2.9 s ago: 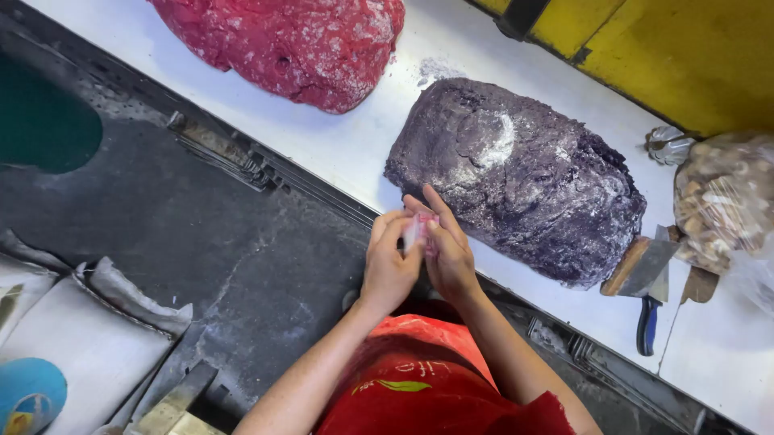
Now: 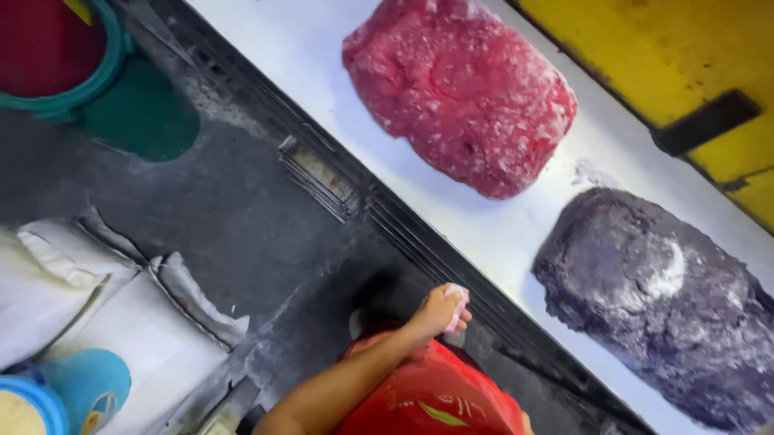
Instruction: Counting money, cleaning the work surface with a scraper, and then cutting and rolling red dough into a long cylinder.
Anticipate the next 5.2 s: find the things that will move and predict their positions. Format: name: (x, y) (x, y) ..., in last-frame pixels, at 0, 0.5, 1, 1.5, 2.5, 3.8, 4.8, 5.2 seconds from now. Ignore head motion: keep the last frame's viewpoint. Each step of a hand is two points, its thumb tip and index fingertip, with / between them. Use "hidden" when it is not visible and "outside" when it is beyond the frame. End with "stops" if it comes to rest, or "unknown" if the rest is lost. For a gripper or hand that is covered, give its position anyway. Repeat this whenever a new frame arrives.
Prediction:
pink banknotes: (456, 307) (443, 307) (477, 294) (464, 281) (514, 288) (479, 300) (483, 289) (476, 274)
black wallet: hidden hidden (523, 286) (479, 262) (485, 270) (446, 292) (436, 310) (432, 285)
left hand: (460, 294)/(464, 296) (448, 305)/(456, 296) (490, 281)/(495, 277) (470, 267)/(471, 271) (427, 248)/(435, 236) (451, 302)/(429, 239) (432, 329)/(455, 307) (430, 297)/(447, 295)

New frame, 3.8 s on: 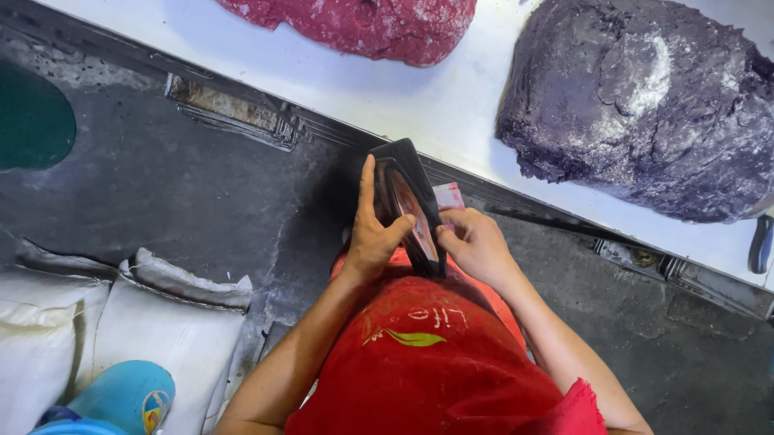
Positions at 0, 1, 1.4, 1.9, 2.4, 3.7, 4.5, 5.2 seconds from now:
pink banknotes: (449, 198) (446, 191) (433, 177) (436, 192) (433, 187) (449, 195) (408, 188) (401, 190)
black wallet: (409, 205) (398, 237) (382, 215) (385, 219) (385, 222) (396, 213) (395, 212) (383, 200)
left hand: (415, 218)/(369, 153) (398, 261)/(419, 225) (382, 232)/(404, 218) (384, 233)/(405, 217) (381, 235)/(402, 219) (406, 213)/(387, 185) (414, 218)/(375, 184) (403, 204)/(359, 172)
right hand: (436, 231)/(433, 226) (441, 204)/(463, 166) (456, 174)/(451, 187) (453, 166)/(457, 177) (438, 171)/(451, 173) (440, 218)/(438, 203) (416, 226)/(405, 212) (410, 218)/(439, 154)

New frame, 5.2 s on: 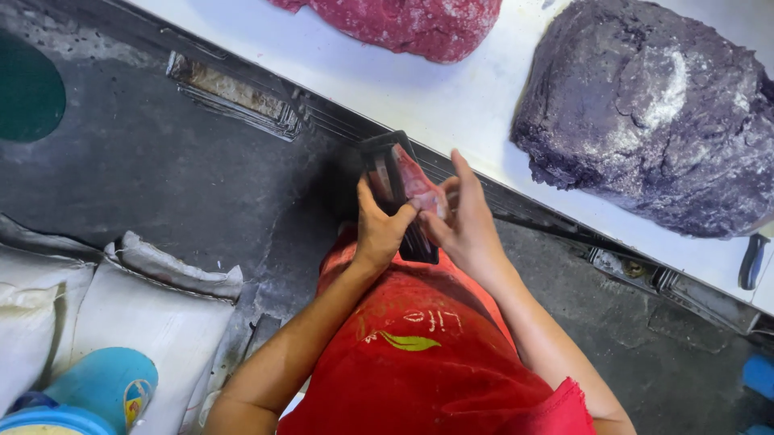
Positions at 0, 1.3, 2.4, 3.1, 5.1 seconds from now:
pink banknotes: (417, 187) (380, 159) hidden hidden hidden
black wallet: (397, 197) (386, 178) (508, 339) (507, 318) hidden
left hand: (416, 202)/(371, 167) (408, 163)/(362, 154) (471, 268)/(489, 248) (488, 308)/(464, 287) (419, 253)/(420, 225)
right hand: (425, 216)/(458, 153) (409, 238)/(412, 195) (502, 350)/(502, 318) (506, 334)/(503, 301) (396, 182)/(389, 192)

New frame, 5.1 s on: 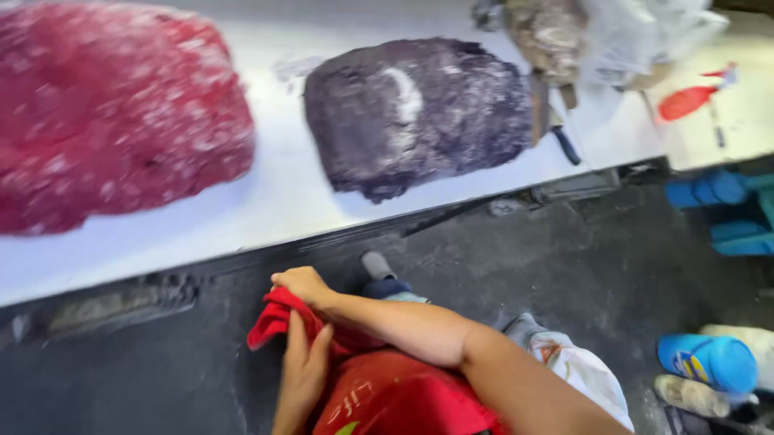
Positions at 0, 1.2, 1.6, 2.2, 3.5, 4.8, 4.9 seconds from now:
metal dough scraper with wooden handle: (539, 109) hidden hidden outside outside outside outside
left hand: (316, 327)/(307, 303) outside (219, 427)/(223, 429) outside outside outside outside

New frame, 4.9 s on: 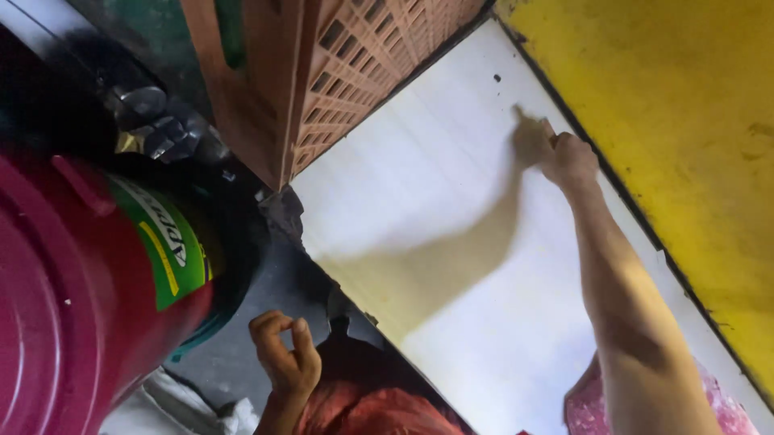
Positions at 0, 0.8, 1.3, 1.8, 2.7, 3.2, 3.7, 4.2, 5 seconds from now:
metal dough scraper with wooden handle: (548, 135) (427, 76) (449, 136) (454, 234) (628, 270) (678, 248) (639, 285) (657, 282) (552, 188)
left hand: (302, 323)/(295, 323) (387, 272)/(383, 269) (388, 272)/(386, 267) (392, 268)/(388, 263) (394, 270)/(388, 263) (385, 266)/(381, 264) stops
right hand: (527, 141)/(517, 129) (413, 87)/(426, 77) (469, 127)/(469, 129) (468, 254)/(472, 236) (625, 282)/(621, 279) (662, 251)/(669, 270) (639, 285)/(640, 292) (667, 293)/(660, 284) (565, 186)/(579, 180)

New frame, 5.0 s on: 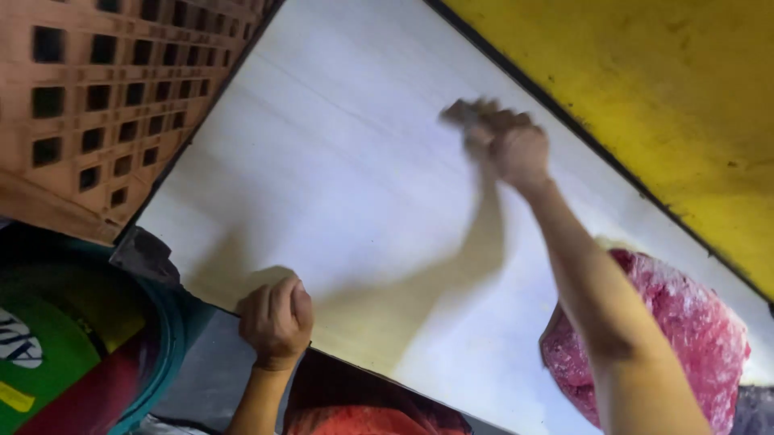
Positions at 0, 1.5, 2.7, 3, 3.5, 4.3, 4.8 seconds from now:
metal dough scraper with wooden handle: (480, 124) (369, 222) (506, 294) (423, 385) (477, 398) outside outside
left hand: (298, 286)/(298, 279) outside/(171, 429) (303, 306)/(305, 294) (385, 295)/(393, 290) (448, 289)/(457, 278) (555, 376)/(552, 353) (539, 366)/(538, 346)
right hand: (491, 118)/(507, 106) (391, 261)/(402, 263) (483, 328)/(493, 325) (428, 412)/(424, 401) (486, 419)/(485, 414) outside outside

